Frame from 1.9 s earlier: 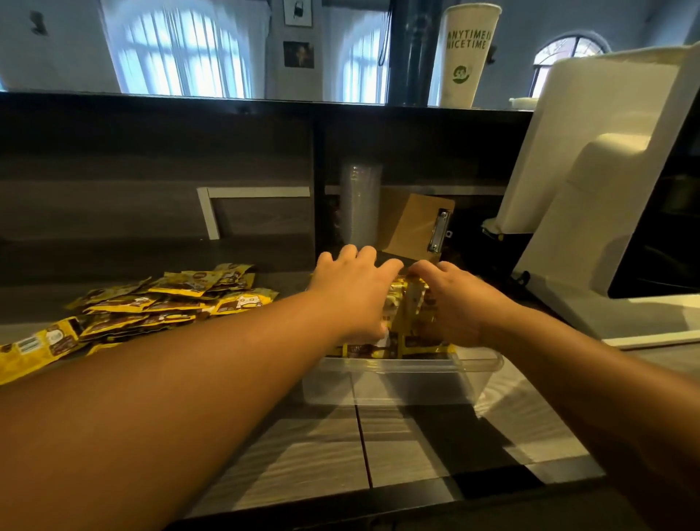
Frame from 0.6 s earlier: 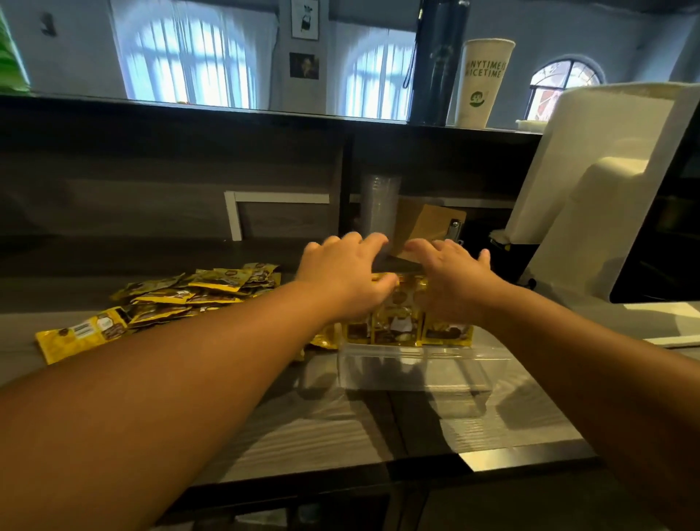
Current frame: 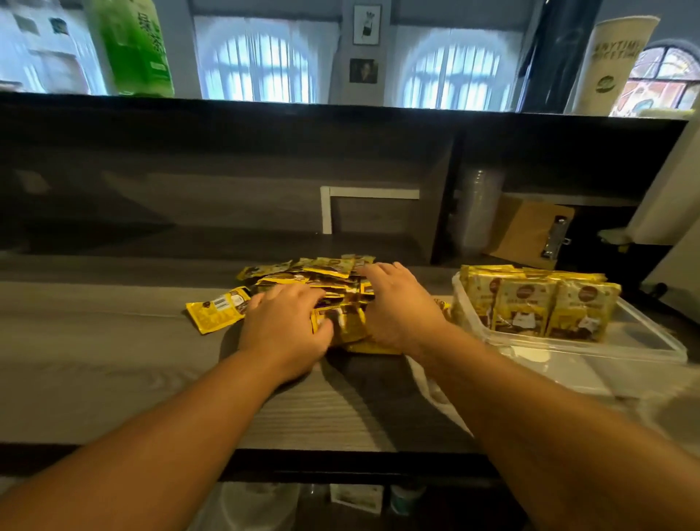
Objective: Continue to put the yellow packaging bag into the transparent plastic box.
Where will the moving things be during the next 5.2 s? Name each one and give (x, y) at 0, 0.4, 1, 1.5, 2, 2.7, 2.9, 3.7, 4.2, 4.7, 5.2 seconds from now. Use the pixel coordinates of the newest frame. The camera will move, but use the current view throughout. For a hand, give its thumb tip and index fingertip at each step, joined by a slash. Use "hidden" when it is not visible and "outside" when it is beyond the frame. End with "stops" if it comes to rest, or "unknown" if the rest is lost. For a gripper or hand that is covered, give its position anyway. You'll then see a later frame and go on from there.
yellow snack packet: hidden (361, 297) (380, 276) (368, 275) (359, 294) (561, 241) (601, 249) (566, 307) (548, 309) (543, 312) (538, 315)
yellow snack packet: (342, 323) (343, 327) (351, 327) (320, 296) (319, 286) (490, 251) (528, 291) (510, 315) (502, 328) (498, 317) (494, 306)
yellow snack packet: hidden hidden hidden hidden hidden hidden hidden hidden hidden (404, 331) (376, 334)
left hand: (335, 312)/(329, 283) (353, 344)/(346, 296) (347, 331)/(358, 315) (298, 279)/(303, 271) (326, 279)/(319, 264) (486, 226)/(483, 204) (529, 261)/(532, 246) (510, 322)/(521, 267) (513, 312)/(521, 267) (415, 278)/(414, 248) (358, 348)/(368, 318)
right hand: (368, 307)/(357, 263) (370, 303)/(359, 275) (410, 263)/(393, 256) (382, 270)/(377, 258) (343, 302)/(341, 265) (557, 239)/(558, 191) (593, 246)/(597, 198) (561, 288)/(553, 270) (540, 305)/(557, 263) (447, 259)/(441, 234) (386, 343)/(371, 310)

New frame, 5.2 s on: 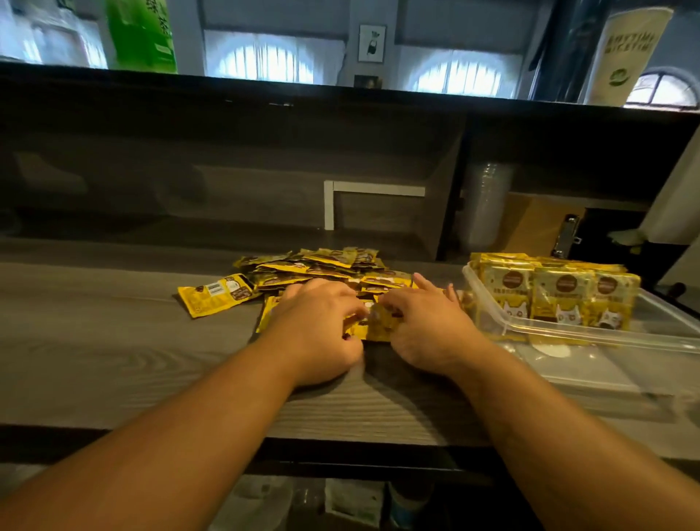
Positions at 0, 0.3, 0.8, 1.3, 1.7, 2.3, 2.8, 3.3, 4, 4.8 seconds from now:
yellow snack packet: (381, 322) (381, 321) (411, 267) (491, 249) (601, 286) (593, 299) (588, 298) (583, 299) (596, 301) (612, 303)
yellow snack packet: hidden hidden (391, 320) (406, 314) (455, 251) (565, 267) (569, 298) (566, 294) (565, 299) (564, 304)
yellow snack packet: hidden hidden (428, 309) (428, 309) (428, 309) (428, 309) (428, 309) (428, 309) (428, 309) (411, 278)
left hand: (361, 334)/(373, 305) (365, 337)/(371, 303) (386, 331)/(392, 316) (405, 310)/(407, 299) (442, 241)/(448, 232) (561, 245)/(573, 220) (574, 294)/(578, 268) (571, 299)/(576, 257) (392, 313)/(388, 273) (385, 336)/(395, 314)
right hand: (392, 332)/(375, 298) (397, 297)/(373, 287) (433, 247)/(428, 230) (502, 222)/(496, 200) (610, 273)/(592, 253) (588, 306)/(586, 248) (564, 319)/(571, 258) (566, 316)/(562, 261) (435, 278)/(401, 225) (419, 276)/(411, 232)

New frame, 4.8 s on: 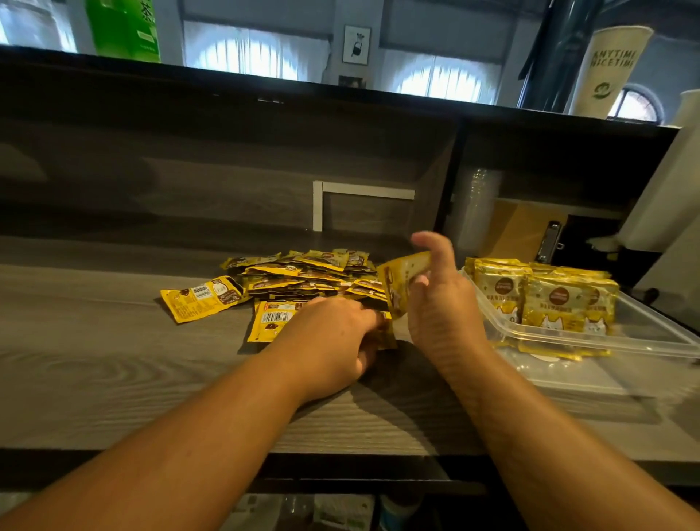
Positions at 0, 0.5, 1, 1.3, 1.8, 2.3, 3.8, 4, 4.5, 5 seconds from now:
yellow snack packet: (406, 281) (420, 257) (502, 246) (612, 236) (641, 268) (610, 300) (593, 314) stops
yellow snack packet: (381, 332) (386, 319) (410, 293) (484, 253) (535, 304) (536, 320) (532, 310) stops
yellow snack packet: hidden hidden hidden hidden hidden hidden (355, 324) (335, 326) (341, 328) (363, 310)
yellow snack packet: hidden hidden hidden hidden hidden hidden hidden (309, 326) (314, 318) (297, 315)
left hand: (381, 341)/(390, 319) (398, 340)/(402, 323) (404, 290)/(412, 257) (489, 221)/(496, 198) (565, 279)/(577, 256) (559, 334)/(566, 256) (356, 333)/(339, 279) (317, 348)/(312, 300) (305, 306)/(313, 298) (248, 289)/(263, 293)
right hand: (415, 280)/(408, 235) (423, 265)/(428, 245) (524, 257)/(538, 181) (632, 236)/(674, 191) (662, 264)/(679, 225) (622, 289)/(615, 253) (396, 303)/(375, 246) (329, 347)/(319, 298) (327, 345)/(329, 290) (371, 291)/(364, 302)

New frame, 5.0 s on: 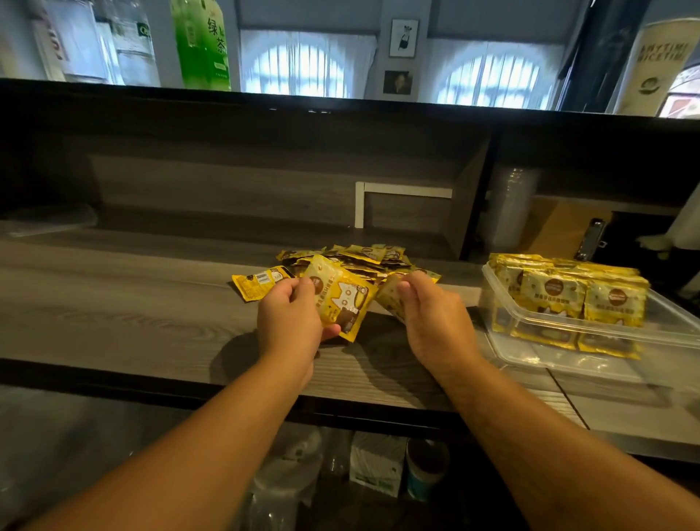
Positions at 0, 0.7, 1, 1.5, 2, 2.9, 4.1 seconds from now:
yellow snack packet: (394, 296) (475, 267) (619, 231) (655, 273) (625, 294) (600, 327) hidden
yellow snack packet: (339, 297) (375, 287) (525, 228) (572, 292) (563, 302) (535, 304) hidden
yellow snack packet: hidden hidden hidden hidden hidden (337, 293) (315, 279)
left hand: (301, 275)/(312, 278) (351, 273)/(359, 270) (490, 207)/(496, 207) (558, 280)/(538, 256) (548, 322)/(557, 258) (478, 265)/(473, 233) (265, 251)/(284, 264)
right hand: (399, 279)/(394, 289) (475, 258)/(489, 237) (624, 225)/(636, 196) (647, 268)/(654, 236) (613, 292)/(600, 265) (534, 270)/(529, 230) (401, 296)/(401, 267)

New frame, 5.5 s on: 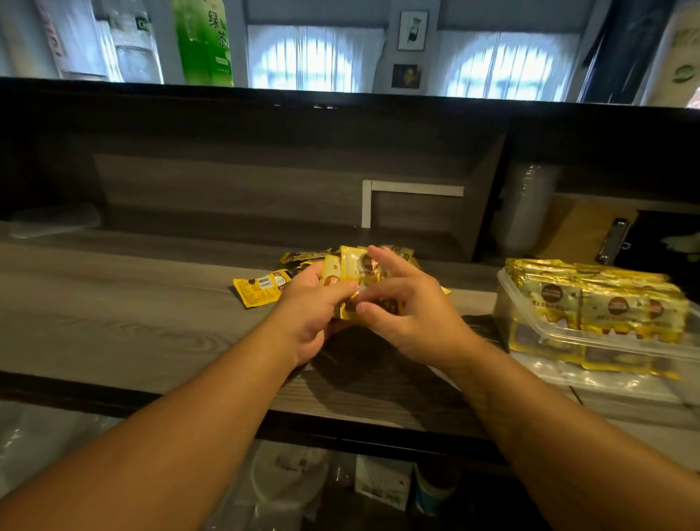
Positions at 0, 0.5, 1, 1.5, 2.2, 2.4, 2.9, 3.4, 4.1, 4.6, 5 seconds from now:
yellow snack packet: (334, 279) (479, 234) (606, 276) (613, 309) (585, 325) (595, 312) hidden hidden hidden hidden hidden
yellow snack packet: (360, 274) (559, 246) outside (670, 327) (666, 353) (649, 324) (659, 328) (659, 328) hidden hidden hidden
yellow snack packet: hidden hidden hidden hidden hidden hidden hidden hidden (335, 291) (319, 276) (313, 270)
yellow snack packet: hidden hidden hidden hidden hidden hidden hidden hidden (367, 284) (378, 284) (370, 254)
left hand: (357, 280)/(358, 265) (487, 245)/(499, 211) (610, 268)/(612, 236) (612, 305)/(619, 276) (587, 354)/(597, 262) (581, 333)/(606, 255) (605, 303)/(582, 229) (355, 287)/(353, 258) (335, 293)/(342, 278) (295, 243)/(301, 238) (288, 232)/(302, 245)
right hand: (353, 308)/(346, 299) (535, 242)/(541, 201) (693, 295)/(670, 283) (652, 325)/(645, 290) (624, 336)/(587, 254) (614, 324)/(603, 255) (606, 317)/(587, 231) (394, 279)/(383, 242) (377, 295)/(360, 273) (377, 284)/(362, 269) (383, 254)/(381, 250)

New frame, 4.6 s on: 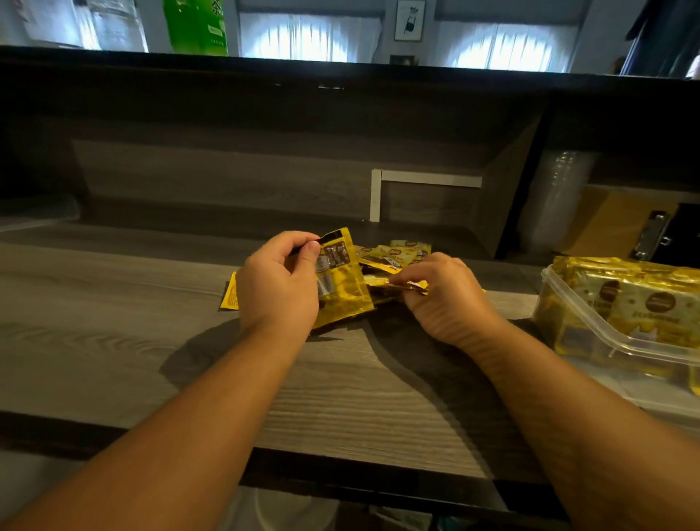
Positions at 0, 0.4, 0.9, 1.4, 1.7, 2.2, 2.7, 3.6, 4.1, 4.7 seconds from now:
yellow snack packet: (338, 278) (331, 271) (343, 271) (594, 238) outside (637, 334) (614, 341) (620, 343) (624, 333) (628, 319)
yellow snack packet: (402, 286) (397, 252) (428, 248) outside outside outside outside outside outside outside
left hand: (309, 239)/(316, 233) (302, 225)/(318, 241) (335, 272)/(326, 221) (567, 222)/(569, 172) (669, 263)/(695, 235) (624, 330)/(659, 251) (630, 346)/(642, 250) (653, 341)/(648, 249) (487, 257)/(470, 219) (397, 307)/(391, 292)
right hand: (401, 286)/(383, 269) (413, 252)/(410, 247) (430, 254)/(439, 219) outside outside outside (699, 338)/(691, 275) (668, 347)/(636, 247) (494, 274)/(488, 210) (434, 306)/(424, 279)

